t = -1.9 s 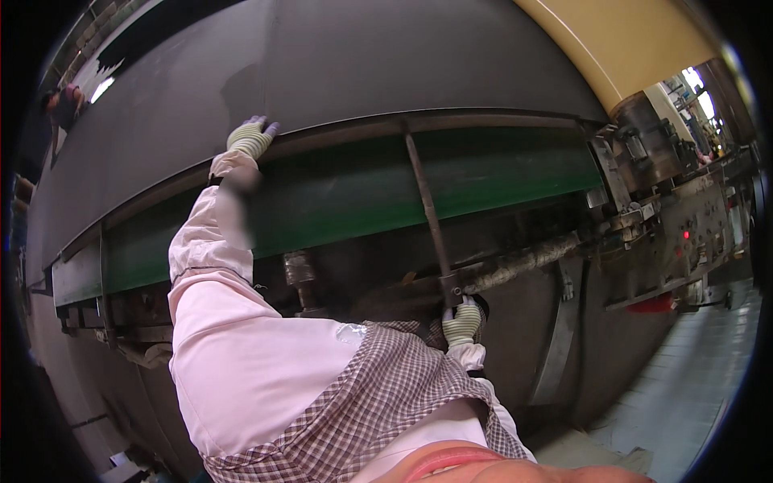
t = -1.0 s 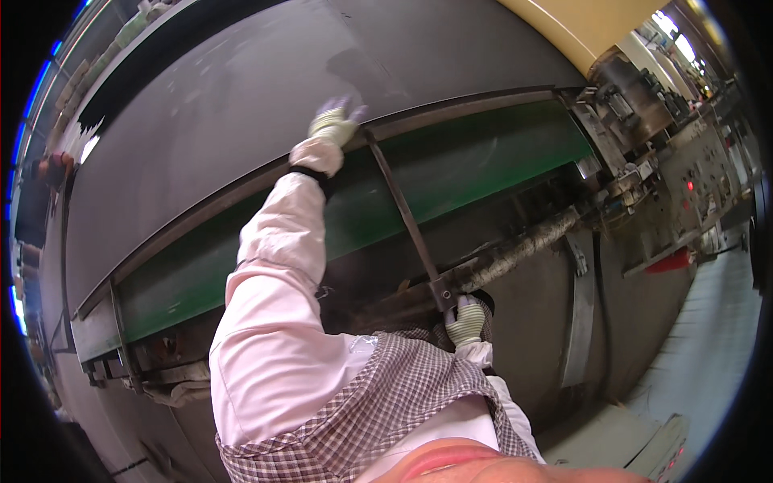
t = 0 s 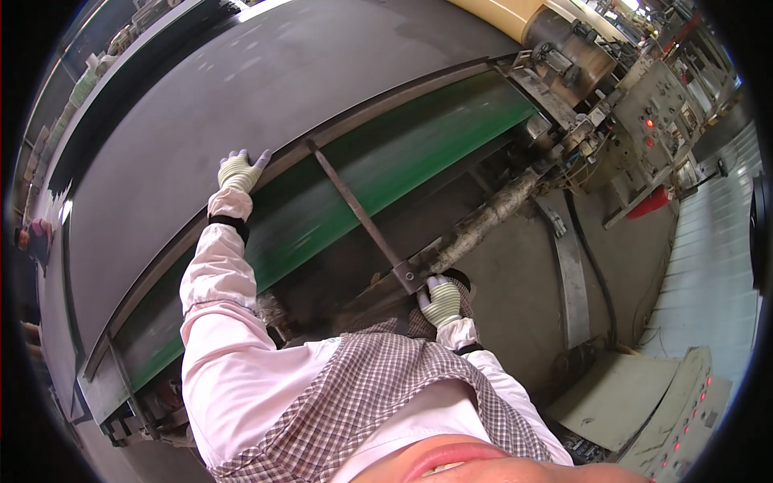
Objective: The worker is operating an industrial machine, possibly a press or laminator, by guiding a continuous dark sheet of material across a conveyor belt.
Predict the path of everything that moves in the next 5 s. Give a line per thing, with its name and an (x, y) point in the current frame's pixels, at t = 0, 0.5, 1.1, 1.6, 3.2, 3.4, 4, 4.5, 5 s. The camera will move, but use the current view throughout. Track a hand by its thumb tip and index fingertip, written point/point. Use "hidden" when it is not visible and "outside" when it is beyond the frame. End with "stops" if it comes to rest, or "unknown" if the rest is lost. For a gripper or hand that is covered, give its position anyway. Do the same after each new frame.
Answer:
dark gray sheet: (242, 97) (283, 72) (205, 132) (363, 34) (363, 34) (363, 34) (363, 34) hidden hidden
dark gray sheet: (56, 290) (56, 290) (56, 290) (56, 290) (125, 193) (143, 181) (211, 112) (290, 69) (312, 56)
left hand: (268, 154)/(246, 158) (366, 118)/(336, 111) (193, 202)/(179, 204) (183, 215)/(167, 214) (208, 185)/(194, 188) (161, 243)/(161, 235) (269, 171)/(240, 164) (357, 125)/(324, 115) (367, 108)/(347, 96)
right hand: (420, 289)/(428, 284) (421, 292)/(426, 287) (431, 287)/(440, 273) (436, 286)/(439, 273) (435, 290)/(441, 278) (427, 287)/(433, 276) (422, 288)/(429, 283) stops

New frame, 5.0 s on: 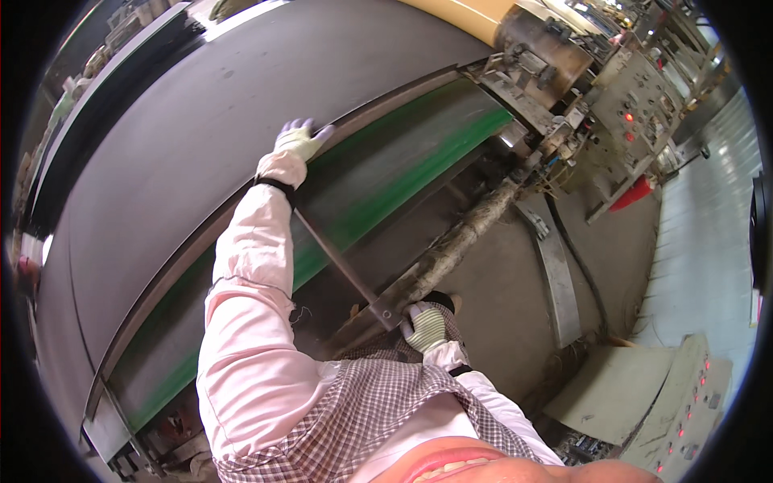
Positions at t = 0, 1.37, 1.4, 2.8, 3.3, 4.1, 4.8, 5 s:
dark gray sheet: (266, 85) (216, 137) (227, 128) (365, 46) hidden hidden hidden hidden
dark gray sheet: (58, 320) (72, 311) (70, 303) (135, 195) (172, 161) (248, 94) (180, 169) (186, 159)
left hand: (331, 132)/(311, 120) (175, 241)/(161, 239) (182, 234)/(166, 233) (166, 247)/(158, 243) (244, 195)/(225, 186) (360, 117)/(347, 113) (171, 245)/(163, 243) (204, 215)/(194, 216)
right hand: (403, 318)/(408, 312) (416, 313)/(421, 299) (416, 314)/(421, 300) (402, 314)/(409, 309) (401, 313)/(409, 308) (400, 319)/(405, 313) (406, 311)/(413, 305) (416, 308)/(421, 297)

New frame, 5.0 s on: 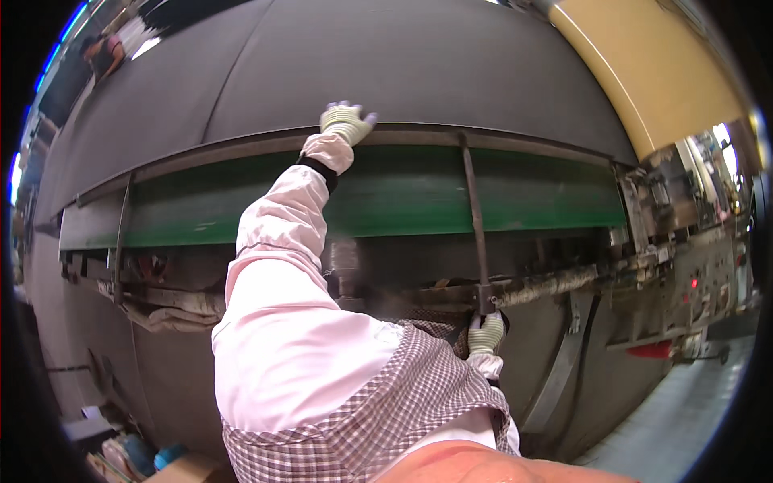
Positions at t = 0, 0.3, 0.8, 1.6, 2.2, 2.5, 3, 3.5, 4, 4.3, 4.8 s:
dark gray sheet: (405, 63) (437, 70) (600, 107) (600, 107) (600, 107) hidden hidden hidden hidden hidden hidden
dark gray sheet: (157, 97) (188, 83) (327, 40) (489, 55) (437, 51) (531, 73) (511, 64) (434, 59) (369, 51) (622, 104) (622, 104)
dark gray sheet: hidden hidden hidden hidden hidden hidden (121, 104) (121, 104) (121, 104) (135, 116) (182, 80)
left hand: (373, 116)/(356, 110) (295, 110)/(276, 99) (350, 113)/(339, 108) (499, 129)/(483, 117) (309, 112)/(302, 107) (386, 120)/(368, 109) (490, 141)/(466, 121) (446, 119)/(432, 105) (338, 114)/(318, 111) (281, 114)/(261, 106) (319, 115)/(305, 112)

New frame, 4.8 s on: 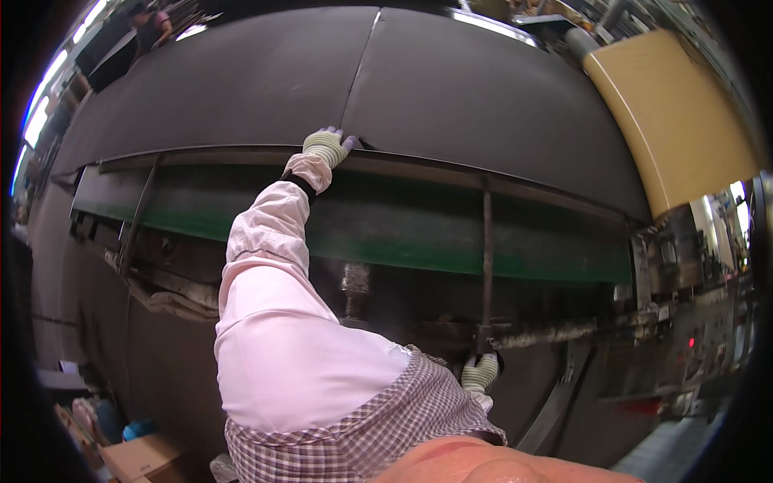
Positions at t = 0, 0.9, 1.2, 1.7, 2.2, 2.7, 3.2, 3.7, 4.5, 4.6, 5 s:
dark gray sheet: (230, 85) (394, 84) (419, 78) (518, 103) (618, 164) (577, 152) (512, 138) (392, 101) (668, 201) stops
dark gray sheet: hidden hidden hidden hidden (592, 141) (592, 141) (592, 141) (592, 141) (587, 154) (679, 207) (625, 167)
left hand: (352, 139)/(339, 132) (501, 178)/(492, 157) (340, 128)/(321, 117) (388, 151)/(370, 137) (485, 185)/(464, 157) (537, 188)/(524, 171) (301, 147)/(312, 134) (376, 139)/(361, 123) (411, 155)/(394, 148) (434, 162)/(413, 154) (515, 187)/(490, 175)
right hand: (471, 355)/(484, 347) (468, 354)/(478, 348) (464, 351)/(475, 349) (466, 349)/(474, 348) (463, 349)/(470, 348) (462, 349)/(469, 347) (469, 350)/(476, 352) (477, 356)/(488, 348) (468, 351)/(480, 347) (466, 350)/(474, 349) (465, 350)/(471, 351)

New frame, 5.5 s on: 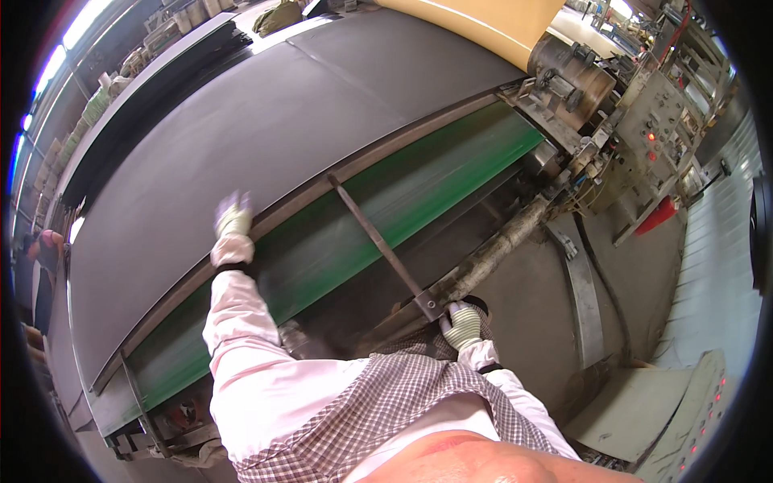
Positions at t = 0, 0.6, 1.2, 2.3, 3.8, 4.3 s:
dark gray sheet: (199, 157) (227, 157) (307, 115) (211, 176) (376, 72) (376, 72)
dark gray sheet: hidden hidden (82, 279) (82, 279) (183, 186) (205, 150)
left hand: (248, 199)/(234, 192) (257, 218)/(241, 212) (362, 166)/(338, 158) (234, 221)/(222, 222) (342, 161)/(324, 155) (207, 242)/(199, 247)
right hand: (442, 315)/(448, 309) (442, 314)/(450, 306) (438, 317)/(443, 311) (455, 309)/(459, 295) (446, 315)/(451, 308) (443, 313)/(449, 307)

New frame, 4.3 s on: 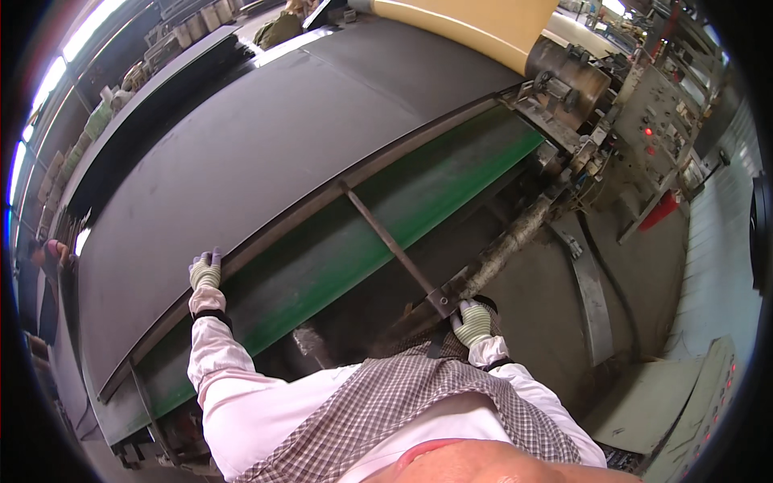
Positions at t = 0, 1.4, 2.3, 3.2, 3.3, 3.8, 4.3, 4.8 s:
dark gray sheet: (217, 157) (279, 124) (363, 87) stops
dark gray sheet: hidden (91, 301) (109, 292) (154, 223) (174, 207) (198, 186) (204, 173) (266, 149)
left hand: (217, 250)/(209, 255) (324, 181)/(315, 172) (193, 270)/(176, 271) (300, 201)/(277, 214) (325, 187)/(300, 200) (321, 176)/(303, 167) (220, 249)/(212, 255) (302, 205)/(276, 204)

